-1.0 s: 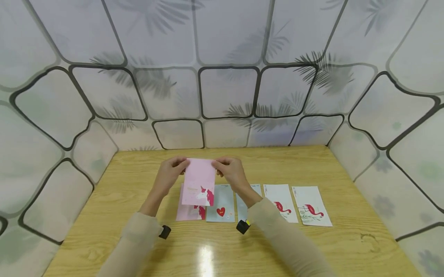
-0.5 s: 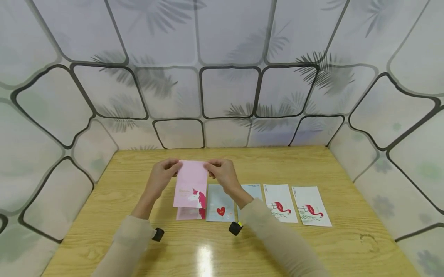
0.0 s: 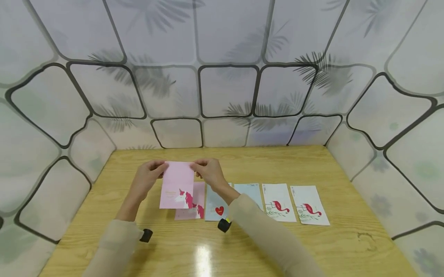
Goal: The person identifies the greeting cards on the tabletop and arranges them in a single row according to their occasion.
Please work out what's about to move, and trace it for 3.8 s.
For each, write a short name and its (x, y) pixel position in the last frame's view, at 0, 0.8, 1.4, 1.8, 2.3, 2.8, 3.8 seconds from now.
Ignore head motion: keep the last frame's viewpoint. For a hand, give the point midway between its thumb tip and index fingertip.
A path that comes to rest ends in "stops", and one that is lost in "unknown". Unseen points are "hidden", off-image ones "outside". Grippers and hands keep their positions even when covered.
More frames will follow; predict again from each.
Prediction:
pink unicorn greeting card: (178, 185) (161, 193) (157, 196) (159, 196) stops
left hand: (168, 164) (152, 171) (149, 176) (151, 177) (153, 180) (153, 181) (154, 184)
right hand: (191, 165) (173, 174) (170, 178) (171, 179) (172, 181) (174, 181) (175, 182)

